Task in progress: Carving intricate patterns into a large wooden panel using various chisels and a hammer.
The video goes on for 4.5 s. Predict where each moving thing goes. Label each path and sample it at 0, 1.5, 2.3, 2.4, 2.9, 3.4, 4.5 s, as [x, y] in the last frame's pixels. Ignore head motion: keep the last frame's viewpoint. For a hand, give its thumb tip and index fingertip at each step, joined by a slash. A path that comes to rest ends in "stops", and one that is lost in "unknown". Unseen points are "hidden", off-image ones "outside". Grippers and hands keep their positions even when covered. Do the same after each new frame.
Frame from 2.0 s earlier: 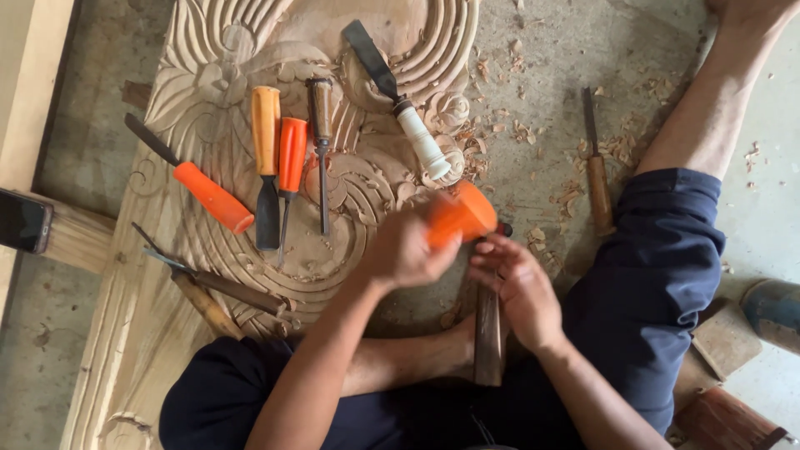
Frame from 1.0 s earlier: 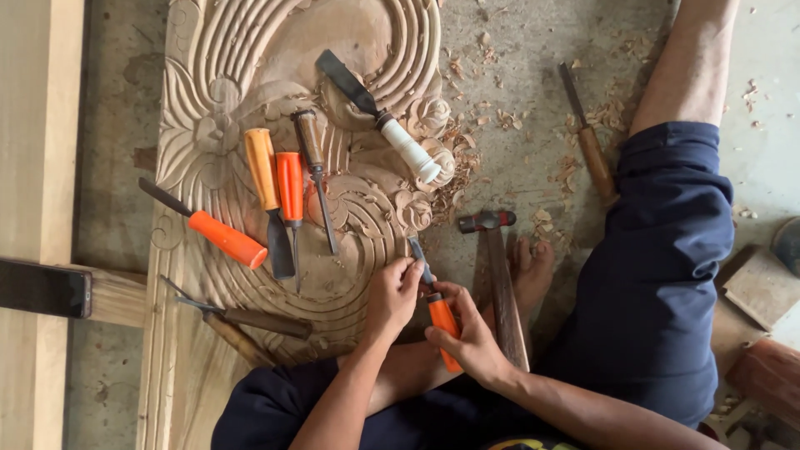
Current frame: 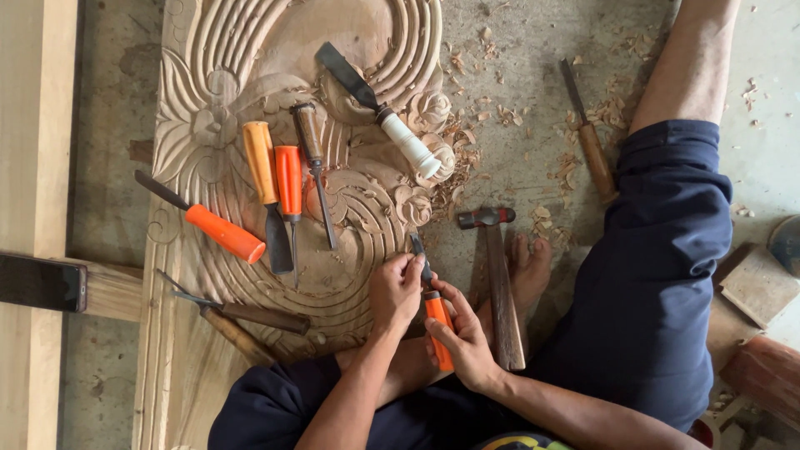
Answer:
orange-handled flat chisel: [434, 310] [433, 315] [407, 309] [427, 307] [434, 314] stops
left hand: [422, 255]/[428, 269] [426, 259]/[424, 281] [405, 249]/[414, 261] [404, 249]/[416, 249] [426, 259]/[416, 280] [425, 255]/[421, 278] [432, 265]/[427, 283]
right hand: [429, 324]/[432, 282] [427, 324]/[432, 282] [409, 323]/[420, 273] [421, 328]/[430, 275] [430, 324]/[437, 280] [427, 319]/[433, 278] [443, 307]/[427, 283]

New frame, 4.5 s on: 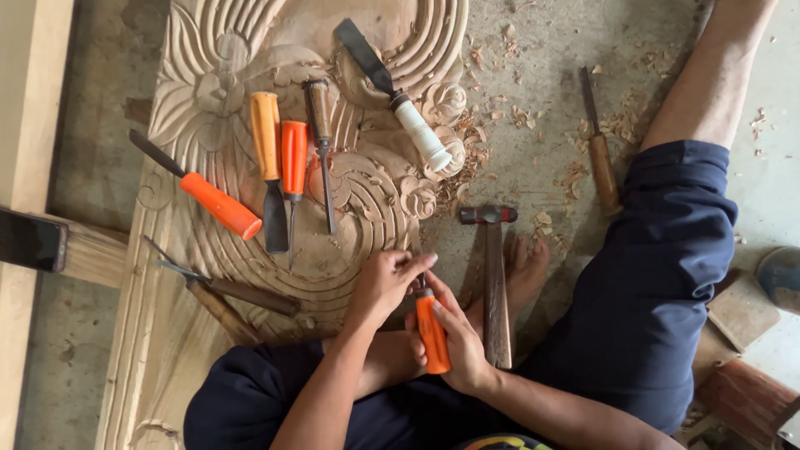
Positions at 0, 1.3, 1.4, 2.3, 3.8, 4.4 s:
orange-handled flat chisel: [429, 312] [419, 318] [417, 318] [420, 314] [472, 271] [473, 259]
left hand: [431, 258]/[423, 277] [411, 260]/[420, 276] [414, 263]/[421, 279] [414, 258]/[422, 275] [431, 248]/[443, 262] [430, 241]/[445, 254]
right hand: [439, 302]/[423, 277] [426, 309]/[417, 274] [427, 310]/[417, 277] [427, 306]/[422, 272] [481, 287]/[466, 254] [485, 272]/[468, 244]

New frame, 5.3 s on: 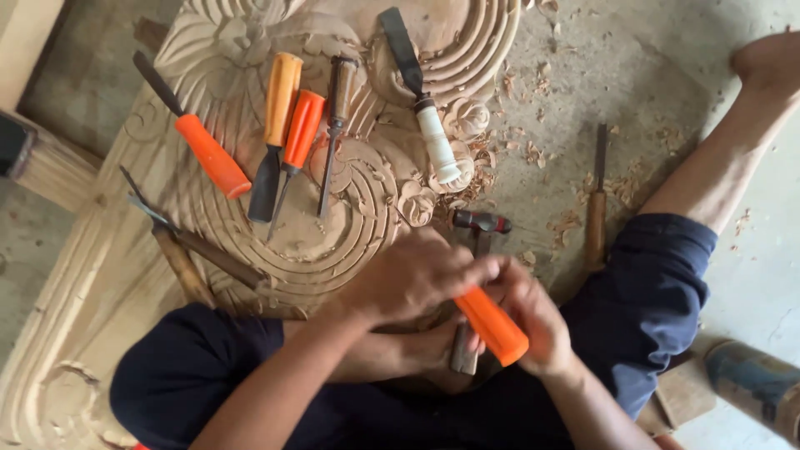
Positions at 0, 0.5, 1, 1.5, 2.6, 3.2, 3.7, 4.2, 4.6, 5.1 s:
orange-handled flat chisel: [478, 310] [394, 168] [390, 166] [376, 143] [393, 163] [395, 151] [487, 271] [489, 262] [490, 259] [484, 286]
left hand: [457, 260]/[489, 250] [416, 197]/[411, 187] [428, 188]/[413, 180] [413, 176]/[404, 180] [435, 181]/[424, 188] [438, 183]/[428, 181] [479, 281]/[490, 260] [482, 274]/[494, 246] [485, 261]/[486, 238] [484, 278]/[494, 265]
right hand: [494, 291]/[475, 253] [425, 251]/[409, 223] [448, 255]/[429, 237] [633, 150]/[631, 113] [456, 117]/[430, 119] [484, 117]/[455, 110] [615, 252]/[586, 250] [656, 262]/[624, 260] [579, 215]/[521, 211] [514, 281]/[509, 252]

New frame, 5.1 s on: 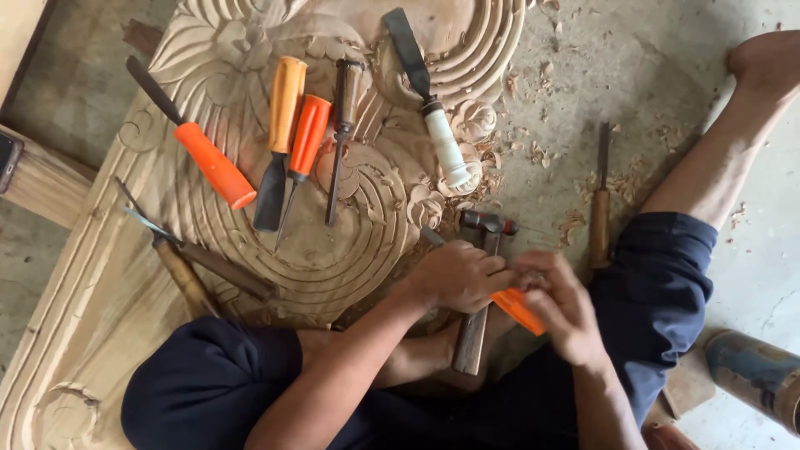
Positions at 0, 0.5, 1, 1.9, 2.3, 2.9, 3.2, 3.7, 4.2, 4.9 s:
orange-handled flat chisel: [502, 296] [469, 292] [435, 300] [431, 297] [440, 299] [419, 278] [438, 299] [449, 299] [452, 297] [432, 289]
left hand: [501, 287]/[510, 274] [425, 243]/[416, 251] [415, 245]/[408, 258] [410, 244]/[404, 257] [414, 246]/[410, 263] [396, 232]/[397, 246] [416, 248]/[407, 261] [420, 247]/[413, 265] [421, 246]/[414, 266] [406, 240]/[408, 251]
right hand: [536, 293]/[529, 263] [479, 307]/[467, 279] [453, 310]/[435, 280] [446, 309]/[428, 280] [458, 305]/[437, 277] [433, 299]/[421, 268] [454, 310]/[437, 281] [469, 302]/[445, 278] [471, 300]/[446, 277] [450, 299]/[432, 272]

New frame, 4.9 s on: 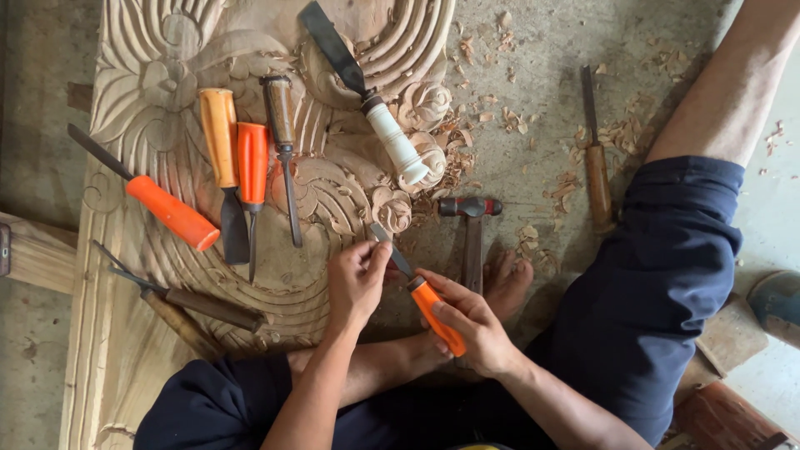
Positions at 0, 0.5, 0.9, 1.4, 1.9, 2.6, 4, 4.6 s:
orange-handled flat chisel: [422, 295] [436, 301] [436, 300] [425, 302] [417, 305] [439, 295] [427, 292] [422, 296]
right hand: [438, 307]/[421, 276] [452, 309]/[432, 280] [452, 307]/[432, 279] [438, 312]/[422, 281] [427, 310]/[414, 277] [457, 304]/[432, 277] [442, 303]/[424, 272] [436, 309]/[423, 275]

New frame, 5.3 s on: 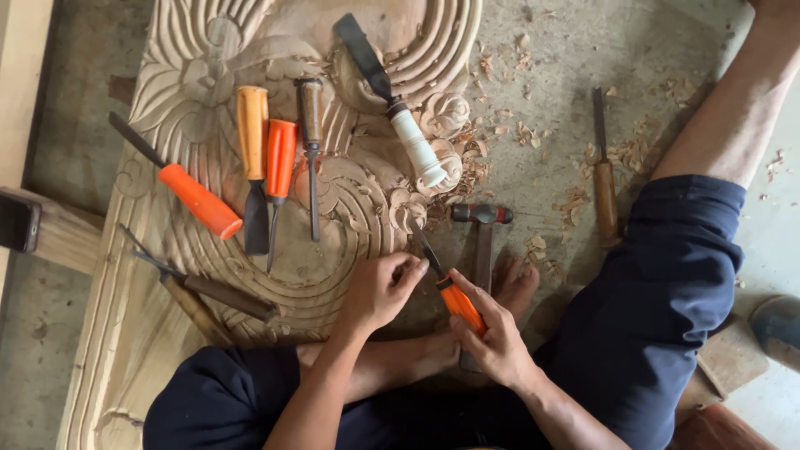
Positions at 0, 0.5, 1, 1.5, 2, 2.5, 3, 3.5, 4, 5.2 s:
orange-handled flat chisel: [451, 291] [461, 284] [467, 288] [452, 293] [466, 295] [476, 293] [477, 276] [476, 279] [457, 310] [545, 234]
left hand: [421, 265]/[419, 267] [384, 287]/[385, 286] [381, 282]/[383, 274] [370, 279]/[370, 276] [403, 279]/[389, 236] [418, 260]/[438, 269] [420, 251]/[440, 264] [422, 251]/[437, 262] [399, 288]/[418, 290] [422, 418]/[437, 404]
right hand: [456, 320]/[456, 270] [459, 315]/[469, 264] [457, 313]/[469, 261] [447, 315]/[455, 265] [458, 325]/[467, 270] [482, 311]/[465, 268] [483, 290]/[462, 257] [479, 296]/[459, 259] [475, 334]/[443, 291] [534, 254]/[538, 222]

